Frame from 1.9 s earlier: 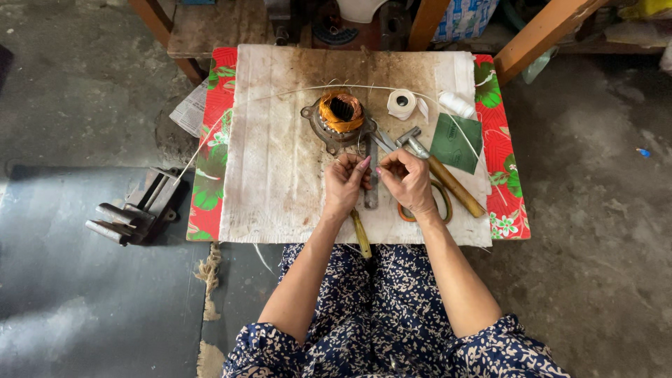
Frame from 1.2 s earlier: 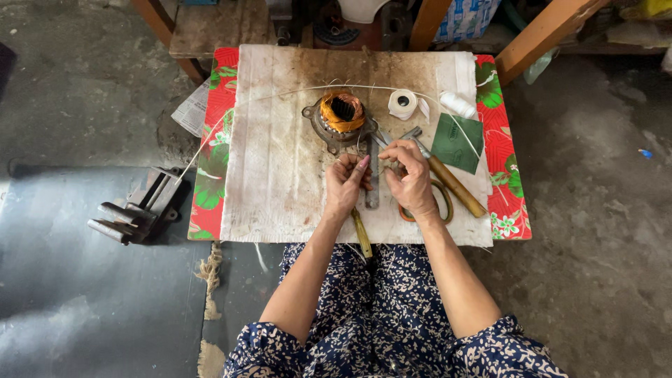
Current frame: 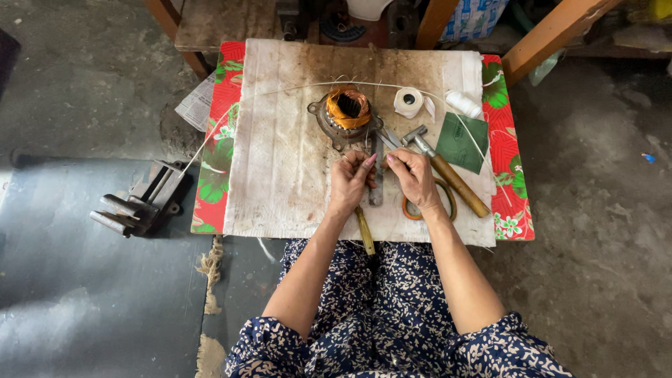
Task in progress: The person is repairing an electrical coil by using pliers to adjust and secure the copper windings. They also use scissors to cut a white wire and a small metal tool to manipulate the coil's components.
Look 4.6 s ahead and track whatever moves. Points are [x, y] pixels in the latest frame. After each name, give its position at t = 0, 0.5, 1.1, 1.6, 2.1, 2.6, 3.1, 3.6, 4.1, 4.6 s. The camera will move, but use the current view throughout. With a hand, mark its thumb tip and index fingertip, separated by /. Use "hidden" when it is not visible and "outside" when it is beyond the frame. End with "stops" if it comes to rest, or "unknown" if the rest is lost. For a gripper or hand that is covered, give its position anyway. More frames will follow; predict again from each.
right hand: [390, 155]/[386, 161] [393, 167]/[389, 157] [381, 165]/[385, 156] [381, 164]/[388, 157] [379, 167]/[384, 159] [377, 166]/[382, 158] [380, 164]/[385, 157] [389, 156]/[387, 161] [403, 150]/[401, 153] [387, 164]/[391, 158]

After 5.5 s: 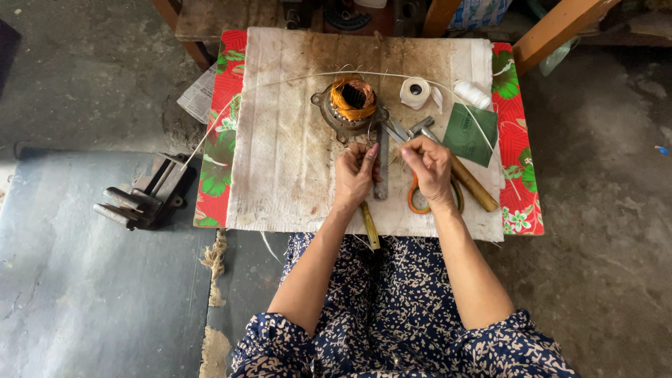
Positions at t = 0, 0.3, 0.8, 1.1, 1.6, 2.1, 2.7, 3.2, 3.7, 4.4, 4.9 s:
right hand: [402, 152]/[401, 156] [394, 152]/[394, 155] [389, 157]/[389, 150] [387, 168]/[388, 155] [384, 160]/[388, 155] [388, 153]/[390, 157] [387, 162]/[391, 158] [398, 150]/[392, 145] [393, 155]/[392, 147] [396, 158]/[395, 152] [394, 153]/[396, 154]

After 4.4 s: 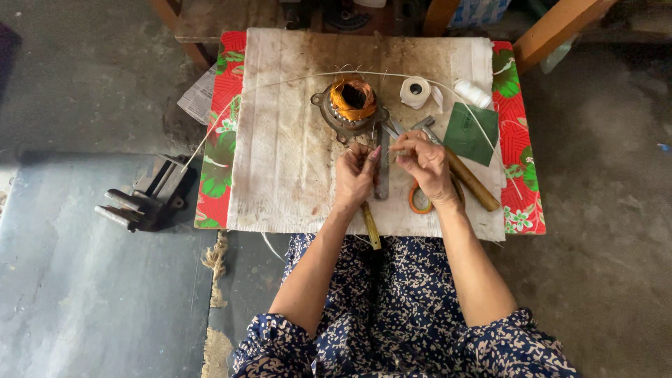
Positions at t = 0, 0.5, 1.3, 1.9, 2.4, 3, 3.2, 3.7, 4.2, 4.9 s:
short white wire piece: [376, 145] [377, 146] [376, 146] [375, 145] [376, 146] [382, 165] [377, 172] [366, 172] [366, 171] [384, 157]
left hand: [379, 150]/[376, 158] [379, 151]/[378, 158] [378, 151]/[377, 158] [376, 150]/[376, 157] [378, 152]/[377, 159] [384, 163]/[383, 176] [381, 167]/[379, 180] [380, 177]/[378, 191] [387, 191]/[384, 203] [386, 174]/[390, 171]
right hand: [397, 158]/[395, 152] [394, 153]/[397, 154] [391, 156]/[394, 155] [387, 168]/[399, 151] [401, 154]/[409, 150] [427, 144]/[432, 138] [429, 145]/[432, 142] [402, 142]/[412, 145] [401, 147]/[412, 152] [392, 179]/[394, 171]

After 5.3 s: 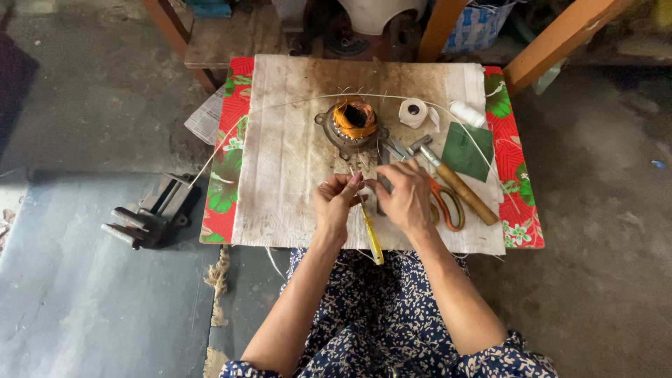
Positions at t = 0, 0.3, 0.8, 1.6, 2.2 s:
short white wire piece: [356, 181] [366, 167] [365, 171] [359, 190] [347, 166]
left hand: [355, 177]/[356, 182] [366, 168]/[369, 169] [366, 173]/[369, 172] [351, 194]/[355, 199] [344, 164]/[343, 162]
right hand: [376, 181]/[380, 169] [379, 182]/[379, 180] [405, 200]/[407, 201] [370, 190]/[368, 183] [369, 181]/[369, 172]

